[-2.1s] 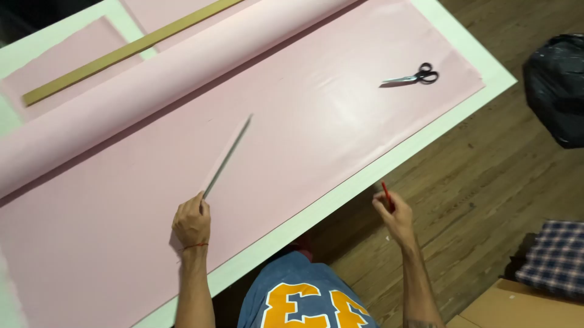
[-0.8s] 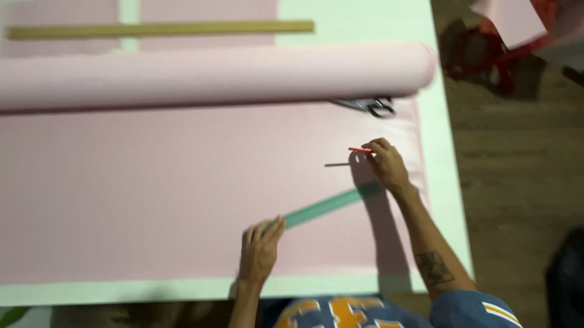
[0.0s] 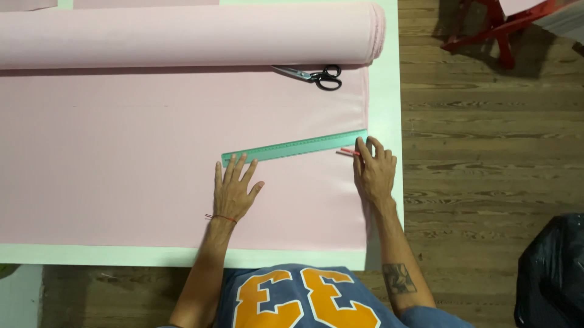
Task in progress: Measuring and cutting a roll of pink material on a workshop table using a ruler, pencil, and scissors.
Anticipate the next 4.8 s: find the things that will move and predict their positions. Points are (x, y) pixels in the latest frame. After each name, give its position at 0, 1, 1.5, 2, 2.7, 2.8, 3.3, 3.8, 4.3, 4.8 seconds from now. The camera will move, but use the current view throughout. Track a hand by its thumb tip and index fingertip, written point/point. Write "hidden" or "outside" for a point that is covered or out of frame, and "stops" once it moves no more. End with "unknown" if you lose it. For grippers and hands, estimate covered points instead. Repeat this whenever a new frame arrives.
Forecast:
green plastic ruler: (296, 148) (294, 147) (296, 198) (296, 195) (296, 195) (297, 195) (308, 200) (318, 190) stops
red pencil: (356, 153) (361, 165) (364, 221) (365, 214) (364, 214) (364, 214) (347, 171) (273, 178) stops
left hand: (264, 183)/(256, 161) (264, 180)/(253, 154) (265, 223)/(256, 202) (261, 220)/(255, 202) (261, 220)/(255, 201) (261, 221)/(256, 202) (275, 228)/(266, 205) (281, 222)/(277, 198) (277, 223)/(276, 196) (276, 223)/(277, 199)
right hand: (354, 153)/(358, 137) (359, 163)/(357, 147) (360, 212)/(360, 200) (361, 204)/(361, 195) (361, 204)/(360, 194) (362, 204)/(361, 194) (331, 170)/(334, 176) (255, 186)/(262, 181) stops

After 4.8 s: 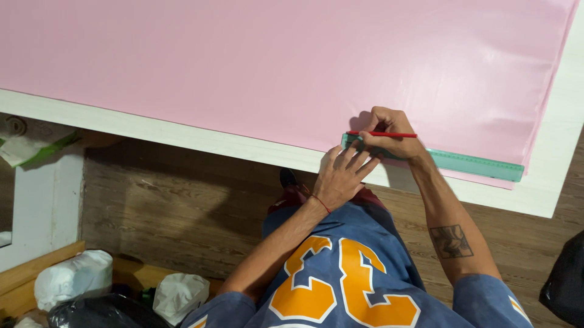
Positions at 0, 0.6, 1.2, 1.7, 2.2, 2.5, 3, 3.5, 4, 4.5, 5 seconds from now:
green plastic ruler: (431, 159) (427, 159) (426, 158) (426, 158) (426, 159) (427, 158) (427, 158) (426, 159) (425, 159) (424, 161) (307, 142)
red pencil: (382, 134) (407, 110) (410, 111) (403, 117) (395, 123) (379, 134) (375, 136) (374, 135) (375, 132) (388, 125) (396, 192)
left hand: (360, 180)/(377, 157) (359, 183)/(376, 156) (358, 184)/(374, 157) (358, 185)/(374, 157) (358, 185)/(374, 158) (358, 184)/(370, 160) (358, 184)/(370, 160) (359, 184)/(370, 160) (358, 184)/(370, 160) (357, 186)/(371, 159) (272, 169)/(260, 139)
right hand: (359, 136)/(367, 135) (386, 106)/(396, 107) (389, 106)/(400, 108) (380, 114)/(391, 113) (370, 120)/(380, 120) (356, 135)/(362, 133) (355, 139)/(360, 136) (356, 138)/(362, 135) (354, 134)/(362, 132) (362, 119)/(368, 116) (377, 171)/(383, 162)

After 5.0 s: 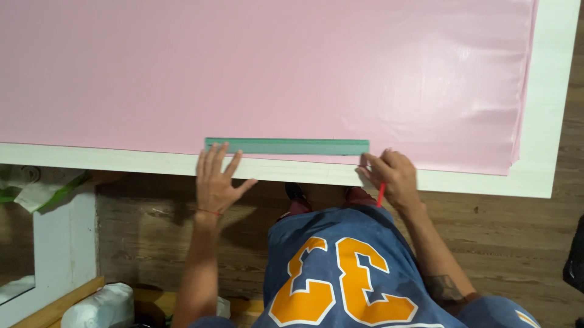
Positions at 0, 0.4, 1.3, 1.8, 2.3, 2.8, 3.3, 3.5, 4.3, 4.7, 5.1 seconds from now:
green plastic ruler: (287, 147) (282, 148) (276, 152) (296, 156) (369, 165) (378, 151) (374, 152) (371, 150) (361, 154) stops
red pencil: (382, 186) (376, 187) (373, 191) (401, 196) (315, 149) (324, 137) (323, 137) (331, 129) (361, 162) stops
left hand: (257, 178)/(240, 151) (253, 180)/(236, 149) (251, 184)/(230, 155) (266, 190)/(249, 158) (312, 207)/(314, 174) (314, 190)/(322, 161) (312, 185)/(319, 158) (307, 187)/(317, 161) (301, 184)/(309, 159) stops
right hand: (361, 166)/(366, 157) (359, 162)/(361, 153) (361, 172)/(357, 157) (387, 173)/(386, 157) (291, 153)/(297, 148) (298, 141)/(306, 139) (299, 139)/(307, 137) (306, 127)/(310, 123) (332, 162)/(339, 143) stops

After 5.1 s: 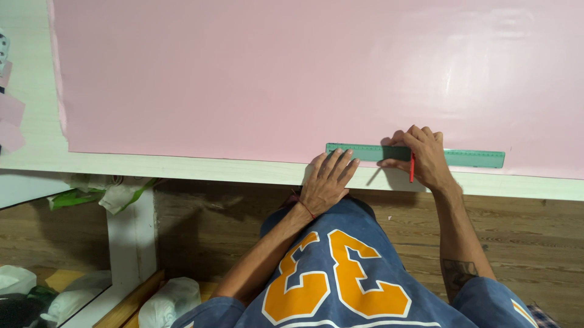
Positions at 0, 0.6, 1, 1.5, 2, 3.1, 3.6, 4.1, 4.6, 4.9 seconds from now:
green plastic ruler: (414, 155) (419, 160) (418, 159) (417, 158) (415, 158) (309, 158) (295, 158) (298, 162) (301, 159) (303, 160)
red pencil: (412, 164) (367, 142) (364, 143) (362, 143) (362, 142) (381, 196) (374, 195) (381, 198) stops
left hand: (346, 186)/(358, 161) (347, 188)/(357, 164) (347, 187)/(356, 163) (347, 186)/(356, 163) (346, 186)/(355, 163) (267, 191)/(255, 166) (257, 189)/(241, 163) (262, 192)/(247, 166) (267, 193)/(251, 164) (267, 192)/(251, 164)
right hand: (382, 162)/(389, 143) (339, 147)/(346, 143) (338, 147)/(346, 144) (337, 147)/(345, 143) (335, 145)/(344, 142) (367, 171)/(368, 161) (369, 167)/(364, 158) (371, 170)/(372, 161) stops

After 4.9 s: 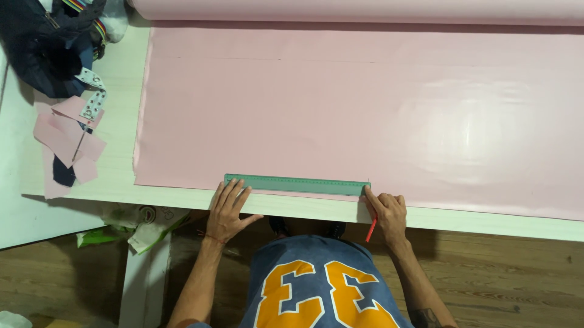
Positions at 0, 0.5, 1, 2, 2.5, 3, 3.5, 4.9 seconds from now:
red pencil: (373, 224) (377, 223) (386, 217) (259, 166) (259, 164) (258, 164) (267, 152) (255, 164)
right hand: (365, 197)/(365, 188) (368, 195)/(368, 185) (379, 187)/(374, 176) (238, 170)/(246, 165) (239, 169)/(246, 166) (238, 168)/(245, 164) (245, 155)/(254, 153) (235, 170)/(240, 165)

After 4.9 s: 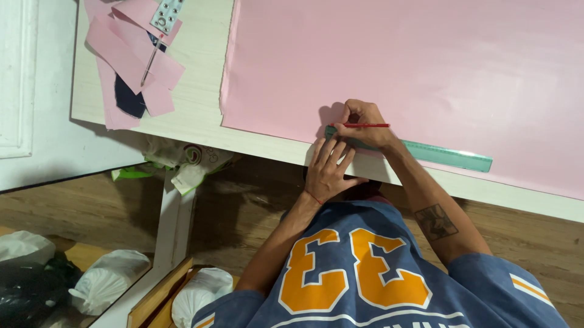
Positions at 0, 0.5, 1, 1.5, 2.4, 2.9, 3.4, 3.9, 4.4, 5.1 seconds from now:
green plastic ruler: (409, 150) (408, 149) (407, 149) (407, 150) (405, 169) (511, 168) outside outside outside outside
red pencil: (360, 125) (362, 124) (361, 124) (361, 125) (454, 199) (551, 237) outside outside outside outside
left hand: (371, 175)/(353, 149) (370, 176)/(352, 149) (371, 176)/(352, 150) (370, 177)/(352, 150) (376, 167)/(359, 145) (461, 176)/(454, 155) (567, 192)/(575, 163) outside outside (580, 174)/outside
right hand: (335, 128)/(341, 124) (335, 126)/(344, 123) (334, 126)/(342, 122) (334, 129)/(342, 124) (426, 185)/(426, 180) (543, 212)/(532, 200) outside outside outside outside

